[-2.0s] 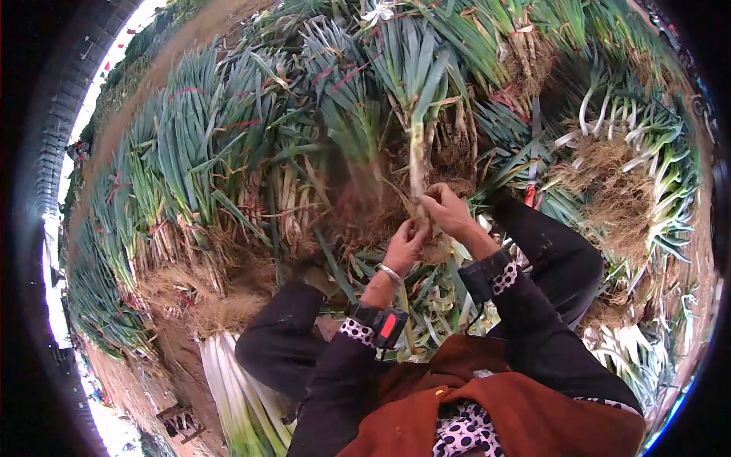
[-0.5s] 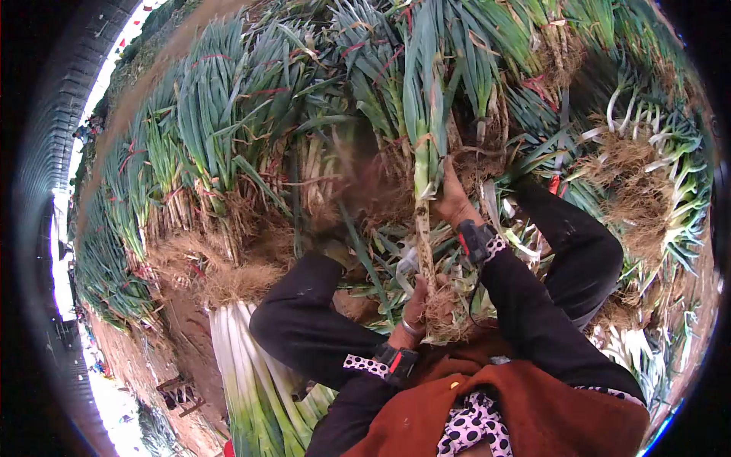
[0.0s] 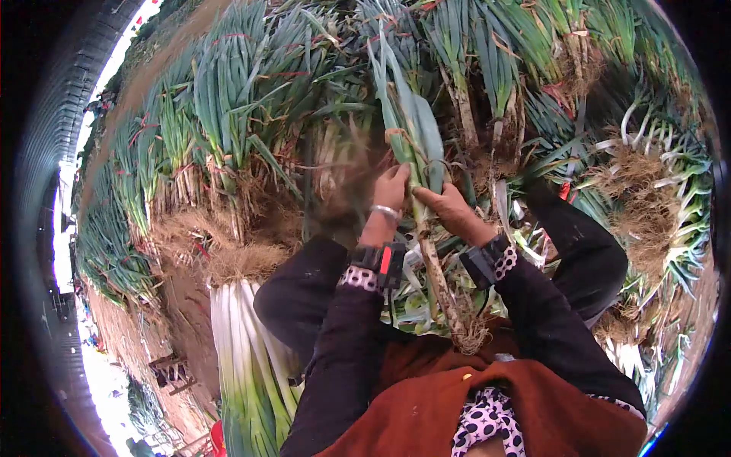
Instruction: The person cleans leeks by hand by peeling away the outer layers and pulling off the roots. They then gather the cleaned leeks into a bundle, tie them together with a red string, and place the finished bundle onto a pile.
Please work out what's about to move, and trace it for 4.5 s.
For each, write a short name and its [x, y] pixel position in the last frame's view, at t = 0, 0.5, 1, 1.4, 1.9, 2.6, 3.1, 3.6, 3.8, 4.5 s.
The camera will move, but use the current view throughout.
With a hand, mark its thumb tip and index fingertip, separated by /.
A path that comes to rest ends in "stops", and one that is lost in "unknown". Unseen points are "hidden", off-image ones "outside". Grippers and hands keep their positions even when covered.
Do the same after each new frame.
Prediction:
leek with green leaves: [418, 200] [319, 155] [353, 167] [359, 168] [385, 169] [378, 172] [365, 159] [374, 164] [389, 167] [384, 166]
left hand: [401, 163]/[408, 165] [284, 128]/[300, 121] [343, 142]/[341, 122] [335, 132]/[349, 116] [362, 142]/[375, 126] [359, 133]/[359, 120] [315, 120]/[336, 114] [316, 118]/[327, 117] [336, 126]/[344, 127] [341, 106]/[331, 95]
right hand: [422, 184]/[422, 184] [494, 279]/[490, 273] [360, 163]/[359, 139] [446, 182]/[449, 162] [382, 193]/[396, 160] [392, 212]/[402, 202] [428, 211]/[422, 196] [485, 330]/[484, 334] [508, 353]/[508, 353] [450, 292]/[450, 269]

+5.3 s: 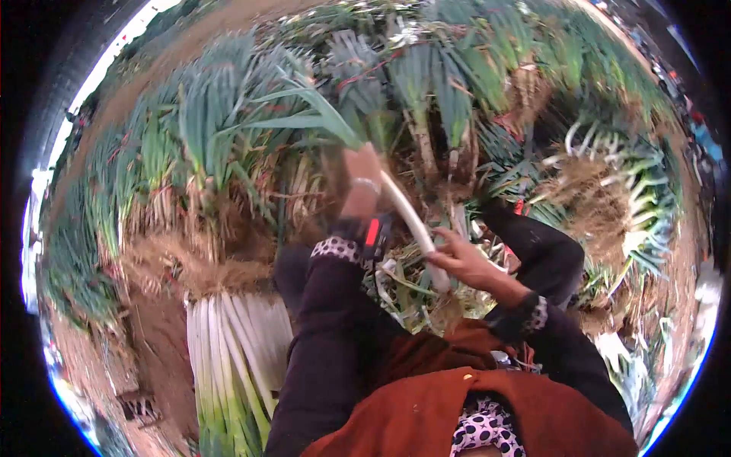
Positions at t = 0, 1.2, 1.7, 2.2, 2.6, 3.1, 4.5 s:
leek with green leaves: [453, 154] [453, 154] [455, 155] [420, 164] [381, 180] [377, 176] [340, 170]
left hand: [362, 142]/[358, 145] [453, 167]/[455, 160] [378, 158]/[383, 154] [373, 169]/[380, 171] [358, 160]/[356, 146] [358, 150]/[360, 139] [310, 137]/[305, 121]
right hand: [431, 258]/[436, 235] [622, 333]/[638, 321] [455, 171]/[461, 178] [415, 215]/[406, 214] [425, 219]/[407, 222] [370, 174]/[367, 160] [339, 179]/[333, 169]

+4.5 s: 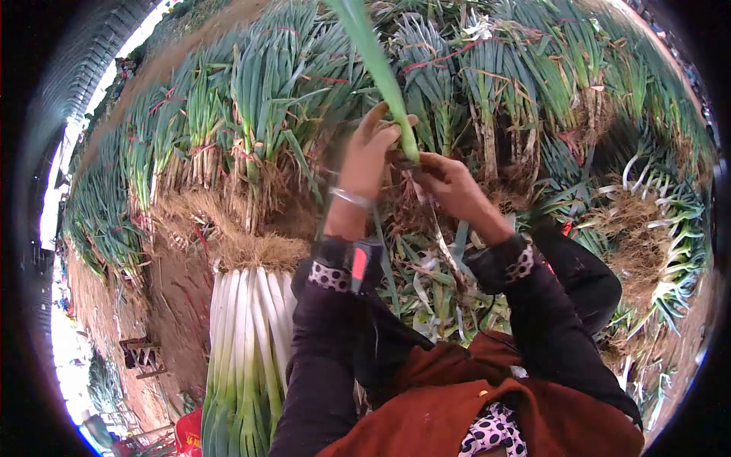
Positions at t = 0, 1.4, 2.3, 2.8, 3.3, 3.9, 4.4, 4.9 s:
leek with green leaves: [413, 162] [393, 181] [469, 164] [700, 241] hidden hidden hidden hidden
leek with green leaves: hidden hidden hidden hidden [521, 130] [497, 102] [526, 150] [501, 166]
thick leek with green leaves: hidden hidden hidden hidden hidden [488, 124] [502, 151] [529, 164]
thin small leek: hidden hidden hidden hidden hidden hidden [508, 165] [484, 192]
left hand: [395, 123]/[389, 103] [347, 122]/[327, 119] [483, 130]/[480, 108] [482, 160]/[484, 155] [461, 159]/[464, 155] [439, 175]/[441, 176] [483, 211]/[487, 216] [473, 230]/[479, 236]
right hand: [416, 175]/[410, 161] [514, 331]/[514, 329] [463, 260]/[462, 246] [677, 246]/[679, 233] [618, 163]/[616, 163] [488, 149]/[492, 153] [505, 203]/[506, 201] [508, 233]/[512, 223]

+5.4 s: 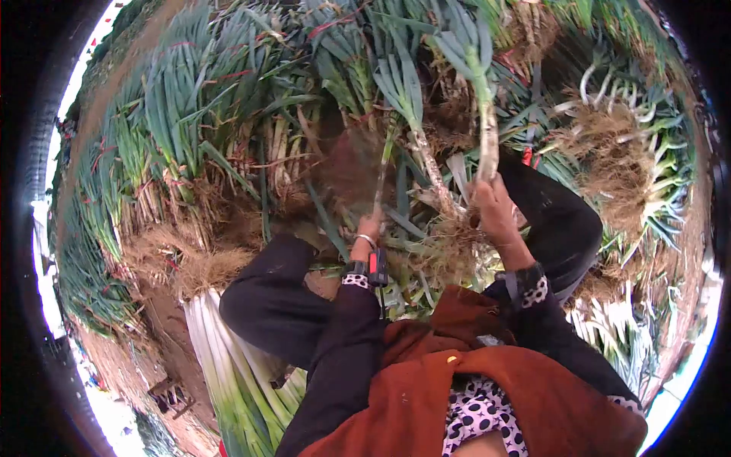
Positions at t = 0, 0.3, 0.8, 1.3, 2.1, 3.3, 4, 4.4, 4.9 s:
leek with green leaves: [419, 137] [406, 146] [401, 171] [379, 168] [350, 192] [164, 273] [195, 234] [271, 193] [213, 222]
thick leek with green leaves: [488, 112] [458, 121] [456, 141] stops
thin small leek: [383, 171] [293, 239] stops
left hand: [384, 209]/[386, 215] [425, 197]/[426, 196] [413, 241]/[407, 242] [398, 255]/[398, 255] [350, 173]/[363, 164] [218, 152]/[235, 138] [167, 157]/[167, 152] [212, 136]/[216, 136] [204, 118]/[210, 114]
right hand: [479, 183]/[473, 181] [452, 199]/[453, 193] [426, 157]/[427, 163] [387, 149]/[385, 153] [361, 173]/[359, 161] [282, 199]/[290, 193] [323, 202]/[324, 219] [461, 331]/[469, 330] [406, 201]/[360, 223]

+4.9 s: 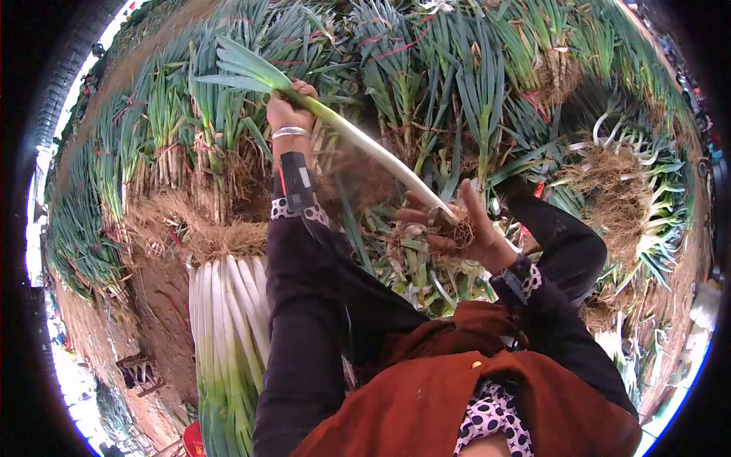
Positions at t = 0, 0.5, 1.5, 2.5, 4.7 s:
leek with green leaves: [352, 134] [358, 138] [366, 137] [363, 150] hidden
left hand: [278, 81]/[288, 79] [293, 77]/[296, 76] [299, 64]/[328, 62] [288, 64]/[335, 45] [405, 120]/[410, 130]
right hand: [469, 182]/[421, 199] [506, 260]/[488, 270] [420, 206]/[411, 224] [409, 245]/[408, 244] [552, 139]/[547, 143]

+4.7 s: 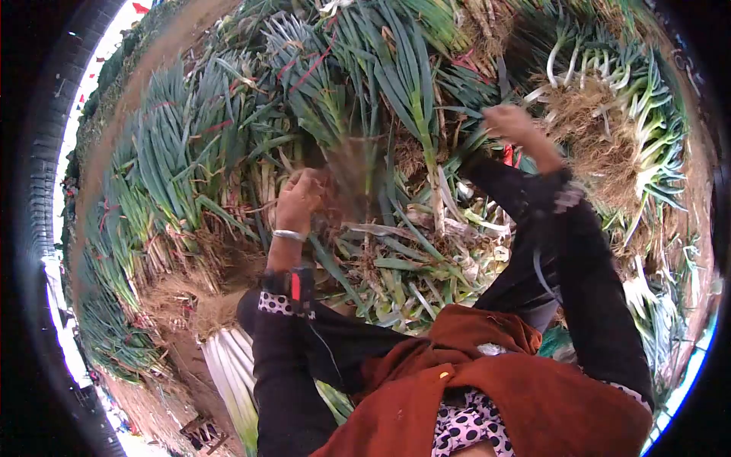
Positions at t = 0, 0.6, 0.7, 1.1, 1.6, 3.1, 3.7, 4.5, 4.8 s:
thick leek with green leaves: [429, 154] [384, 164] [384, 170] [384, 189] [376, 207] [359, 191] [344, 200] [244, 219] [268, 201]
left hand: [304, 170]/[315, 175] [391, 226]/[389, 221] [392, 232]/[389, 231] [378, 238]/[395, 241] [344, 180]/[356, 175] [324, 171]/[323, 163] [297, 173]/[295, 166] [181, 193]/[179, 193] [191, 178]/[198, 174]
right hand: [485, 112]/[484, 116] [383, 163]/[385, 167] [382, 168]/[384, 165] [385, 182]/[375, 187] [360, 187]/[357, 188] [353, 209]/[361, 198] [386, 180]/[382, 176] [460, 330]/[464, 332] [377, 293]/[379, 252]

